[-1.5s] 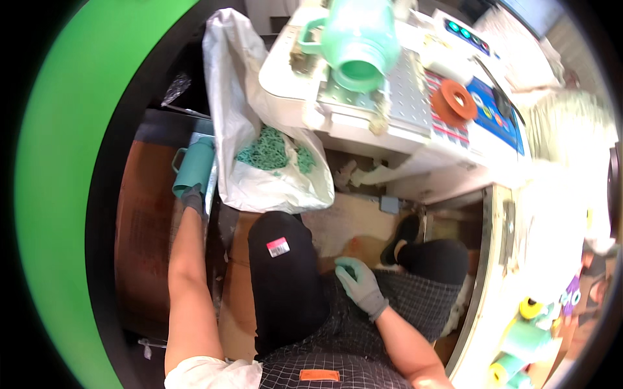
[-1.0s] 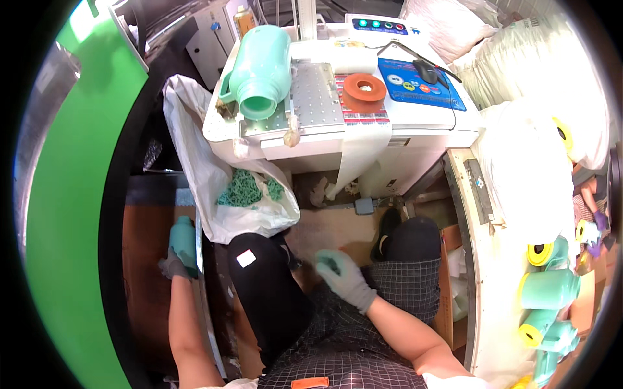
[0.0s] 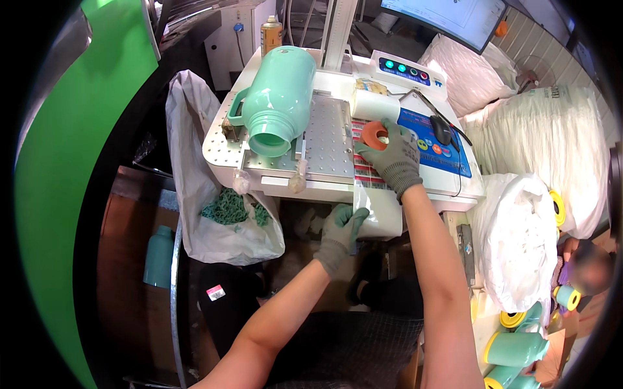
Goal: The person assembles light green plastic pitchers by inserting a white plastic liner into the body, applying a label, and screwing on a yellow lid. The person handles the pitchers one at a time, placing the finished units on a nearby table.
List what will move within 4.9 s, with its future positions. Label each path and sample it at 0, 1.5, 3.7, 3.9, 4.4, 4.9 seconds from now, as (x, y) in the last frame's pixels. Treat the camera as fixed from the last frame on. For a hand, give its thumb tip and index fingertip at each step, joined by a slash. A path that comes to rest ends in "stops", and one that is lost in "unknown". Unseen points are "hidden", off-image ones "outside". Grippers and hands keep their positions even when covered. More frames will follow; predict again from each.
light green pitcher: (160, 258) (158, 259) (318, 353) (327, 365) (325, 357) (339, 356)
strip of red labels: (375, 180) (370, 192) stops
green plastic scrap: hidden hidden (456, 325) (302, 257) hidden hidden
left hand: (366, 214)/(363, 216) (145, 253)/(145, 260) (328, 367)/(315, 325) (337, 381)/(333, 342) (336, 367)/(333, 325) (351, 363)/(352, 325)
right hand: (360, 150)/(389, 122) (316, 322)/(322, 303) (437, 313)/(442, 310) (329, 286)/(344, 252) (441, 307)/(438, 307) (504, 236)/(506, 233)

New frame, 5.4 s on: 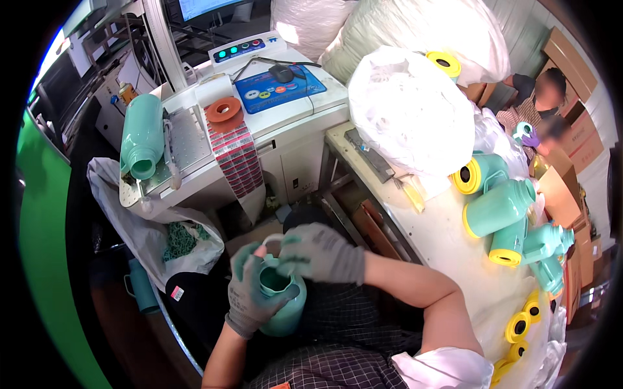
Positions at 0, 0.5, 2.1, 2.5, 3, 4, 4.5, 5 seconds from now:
light green pitcher: (143, 134) (143, 134) (143, 134) (143, 134) (143, 134) (143, 134) (143, 134) (155, 284)
light green pitcher: (280, 300) (275, 310) (292, 317) (299, 309) (231, 288) (226, 300) (257, 242) (214, 137)
small red and white label: (177, 292) (177, 292) (177, 292) (177, 292) (179, 295) (200, 303) (236, 206) (172, 118)
white plastic ring: (274, 244) (265, 279) (345, 293) hidden hidden hidden hidden hidden
left hand: (291, 289)/(260, 250) (270, 295)/(259, 287) (297, 316)/(283, 287) (276, 315)/(255, 298) (179, 297)/(177, 300) (200, 311)/(189, 313) (160, 229)/(139, 212) (187, 318)/(181, 317)
right hand: (286, 263)/(288, 251) (269, 311)/(269, 282) (336, 320)/(350, 282) (366, 288)/(353, 275) (282, 323)/(277, 273) (282, 328)/(263, 308) (306, 280)/(323, 227) (259, 186)/(253, 134)

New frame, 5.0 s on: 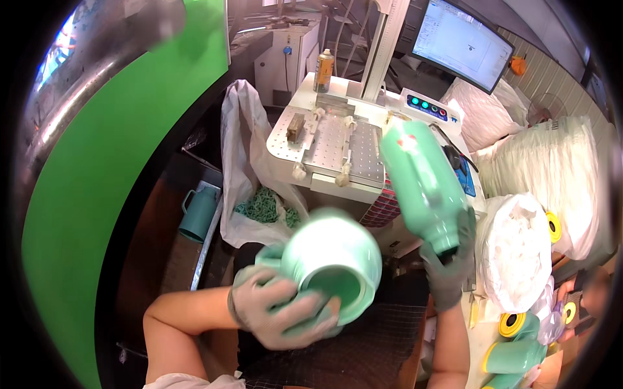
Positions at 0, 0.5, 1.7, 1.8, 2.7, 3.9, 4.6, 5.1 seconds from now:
light green pitcher: (329, 265) (297, 323) (333, 335) (345, 341) (317, 274) (381, 323) (481, 341) (554, 317)
light green pitcher: (423, 185) (340, 111) stops
small red and white label: (407, 142) hidden hidden hidden (309, 300) (394, 347) hidden hidden
round yellow lid: hidden hidden outside outside (417, 342) (423, 321) (468, 334) (553, 265)
left hand: (319, 306)/(338, 308) (295, 293)/(293, 279) (328, 284)/(351, 274) (339, 292)/(362, 287) (279, 233)/(291, 220) (308, 290)/(312, 291) (363, 378)/(393, 334) (351, 283)/(360, 266)
right hand: (427, 245)/(460, 213) (328, 148)/(320, 124) outside outside (403, 345)/(423, 335) (427, 343)/(437, 323) (483, 359)/(481, 336) (513, 330)/(509, 319)

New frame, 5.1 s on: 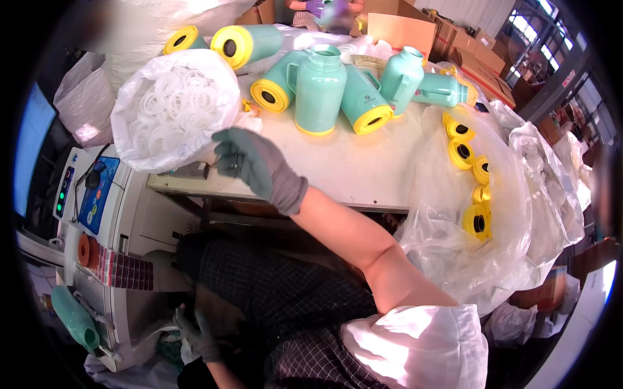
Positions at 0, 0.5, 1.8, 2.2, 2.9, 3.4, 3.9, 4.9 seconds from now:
light green pitcher: outside outside outside outside outside (187, 388) (219, 372) outside
round yellow lid: (477, 222) (477, 219) (442, 151) hidden hidden hidden hidden hidden
green plastic scrap: hidden hidden hidden hidden hidden hidden (217, 350) (173, 295)
left hand: (196, 314)/(180, 304) (223, 319)/(224, 318) (239, 319)/(240, 317) (189, 340)/(166, 343) outside outside (244, 353)/(190, 326) (247, 362)/(205, 347)
right hand: (232, 132)/(218, 139) (504, 197)/(491, 194) (444, 153)/(453, 137) (253, 243)/(231, 228) (212, 284)/(191, 276) (204, 382)/(153, 335) (220, 337)/(209, 334) (161, 301)/(164, 296)

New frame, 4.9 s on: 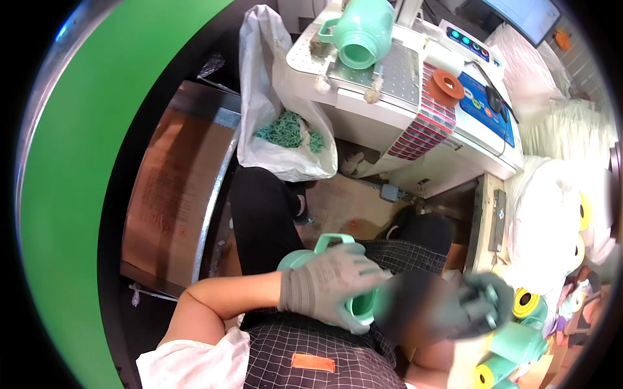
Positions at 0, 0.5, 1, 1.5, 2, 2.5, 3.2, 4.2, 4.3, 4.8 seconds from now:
light green pitcher: (326, 277) (354, 273) (365, 277) (379, 279) (349, 282) (350, 283) (371, 296) (449, 258) stops
small red and white label: hidden hidden hidden hidden hidden hidden hidden (419, 105) (418, 107) (455, 232)
white plastic ring: hidden hidden hidden (426, 233) (371, 262) hidden hidden hidden hidden hidden
left hand: (363, 322)/(390, 283) (344, 314)/(374, 265) (364, 274)/(377, 231) (382, 275)/(413, 208) (364, 270)/(370, 252) (354, 239)/(368, 230) (365, 276)/(382, 239) (419, 109)/(414, 99) (419, 108)/(416, 99) (451, 233)/(451, 228)
right hand: (479, 289)/(472, 278) (415, 239)/(424, 229) (536, 232)/(536, 239) (420, 251)/(425, 243) (351, 287)/(370, 266) (343, 271)/(364, 266) (391, 320)/(426, 296) (422, 309)/(464, 303) (418, 309)/(462, 303) (414, 308)/(460, 303)

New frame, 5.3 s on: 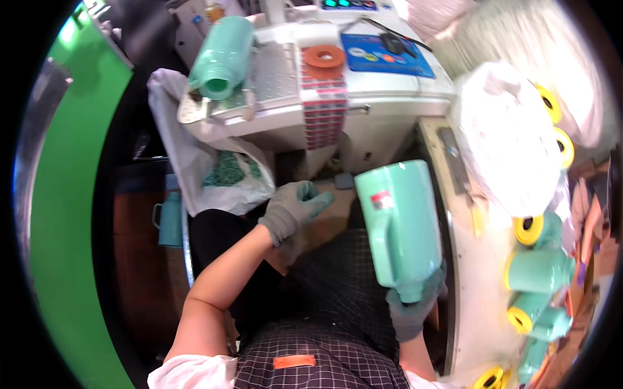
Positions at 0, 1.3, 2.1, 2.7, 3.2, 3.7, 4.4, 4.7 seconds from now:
light green pitcher: (223, 56) (251, 276) (291, 270) (303, 275) (303, 248) (327, 262) (333, 272) (550, 247)
light green pitcher: (401, 229) (216, 50) (238, 50) stops
small red and white label: (382, 201) hidden hidden hidden (316, 265) (339, 265) (377, 298) (499, 274)
round yellow lid: hidden hidden (495, 387) (514, 351) (406, 265) (399, 270) (415, 256) (494, 264)
left hand: (327, 200)/(314, 203) (260, 268)/(244, 231) (260, 226)/(271, 197) (282, 233)/(286, 208) (227, 224)/(244, 222) (261, 239)/(279, 237) (244, 269)/(247, 238) (307, 309)/(289, 255)
right hand: (395, 290)/(441, 269) (221, 95)/(215, 61) (500, 304)/(521, 308) (500, 353)/(511, 355) (393, 273)/(409, 258) (380, 285)/(407, 251) (417, 273)/(405, 254) (518, 268)/(519, 243)

